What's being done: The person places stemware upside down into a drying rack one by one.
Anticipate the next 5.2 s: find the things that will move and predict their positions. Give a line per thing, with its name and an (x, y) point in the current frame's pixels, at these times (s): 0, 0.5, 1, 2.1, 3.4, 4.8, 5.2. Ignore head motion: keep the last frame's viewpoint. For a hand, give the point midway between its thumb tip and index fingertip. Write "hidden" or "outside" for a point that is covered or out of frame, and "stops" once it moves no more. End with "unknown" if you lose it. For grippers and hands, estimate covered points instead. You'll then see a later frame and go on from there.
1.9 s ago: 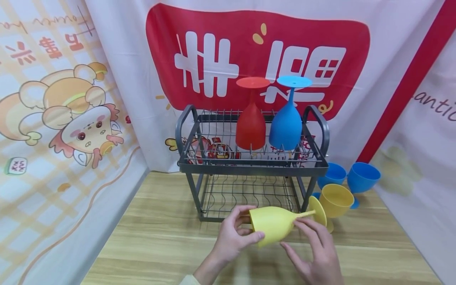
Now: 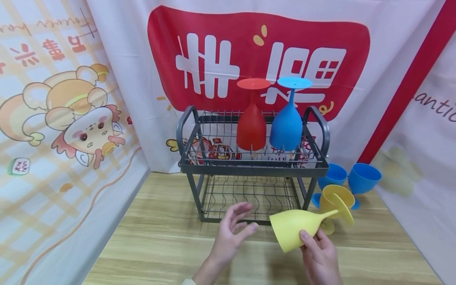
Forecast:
light yellow plastic goblet: (301, 226) (324, 218) (357, 198) hidden (223, 116) (212, 123) (213, 123)
left hand: (248, 213) (193, 190) (174, 157) (183, 143) stops
right hand: (298, 224) (321, 213) (354, 194) unknown

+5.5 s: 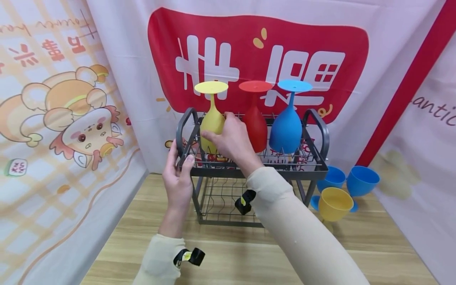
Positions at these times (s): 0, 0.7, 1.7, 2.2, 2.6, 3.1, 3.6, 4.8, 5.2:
golden yellow plastic goblet: (333, 207) (333, 207) (333, 207) (333, 207) (333, 207) (333, 207) (333, 207) (318, 217) (294, 221)
left hand: (180, 146) (180, 146) (180, 146) (181, 146) (181, 146) (181, 146) (181, 146) (177, 162) (206, 201)
right hand: (209, 126) (215, 117) (333, 135) (351, 169) (340, 190) (336, 200) (329, 203) (314, 214) (291, 221)

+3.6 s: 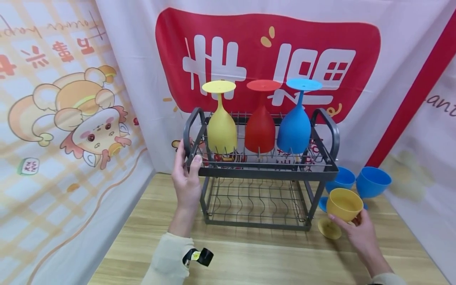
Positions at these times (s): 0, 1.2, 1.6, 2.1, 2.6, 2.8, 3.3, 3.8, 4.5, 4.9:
golden yellow plastic goblet: (343, 208) (328, 218) (303, 222) (280, 225) (278, 229) (277, 230) (277, 233) (279, 229) (288, 232) (293, 235)
left hand: (188, 146) (184, 161) (213, 201) (257, 221) (261, 223) (261, 226) (262, 231) (259, 227) (264, 230) (268, 232)
right hand: (338, 205) (323, 215) (299, 222) (275, 225) (270, 230) (269, 232) (269, 235) (281, 231) (290, 231) (288, 231)

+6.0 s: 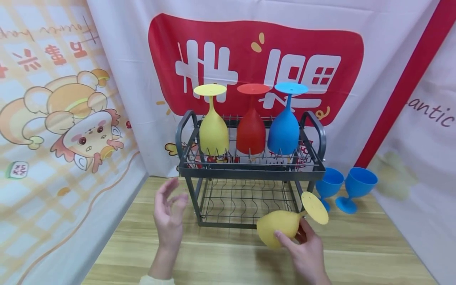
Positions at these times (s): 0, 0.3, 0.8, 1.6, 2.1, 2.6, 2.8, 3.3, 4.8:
golden yellow plastic goblet: (283, 226) (280, 220) (278, 206) (277, 193) stops
left hand: (178, 186) (174, 157) (179, 146) stops
right hand: (279, 220) (276, 212) (274, 199) (274, 189) (277, 187) (276, 187) (276, 189) (290, 207) (328, 186)

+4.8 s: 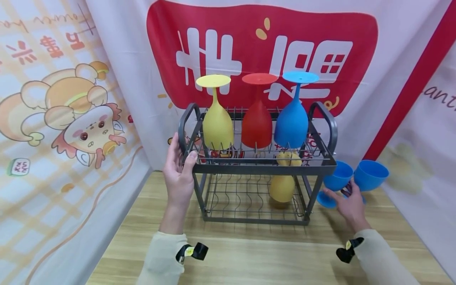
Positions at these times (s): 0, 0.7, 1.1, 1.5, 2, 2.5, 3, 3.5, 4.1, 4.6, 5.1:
blue plastic goblet: (337, 178) (334, 181) (339, 185) (347, 199) (344, 211) (322, 212) (296, 215) (283, 217) (282, 221) (286, 217) (291, 226)
left hand: (182, 142) (182, 142) (181, 142) (182, 142) (182, 141) (183, 170) (254, 208) (267, 212) (267, 214) (263, 212) (268, 220)
right hand: (336, 181) (331, 178) (338, 182) (345, 194) (339, 207) (316, 214) (288, 217) (273, 222) (272, 224) (292, 220) (293, 219)

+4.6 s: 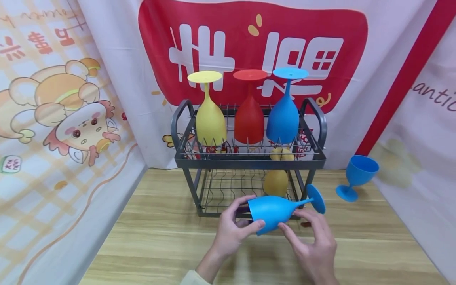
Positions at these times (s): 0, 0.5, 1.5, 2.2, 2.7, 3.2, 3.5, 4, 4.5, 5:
blue plastic goblet: (276, 211) (282, 220) (282, 221) (264, 203) (253, 189) (250, 185) stops
left hand: (256, 207) (260, 215) (223, 199) (176, 135) stops
right hand: (283, 214) (285, 213) (282, 217) (259, 203) (246, 188) (247, 183) (249, 181) (251, 183) stops

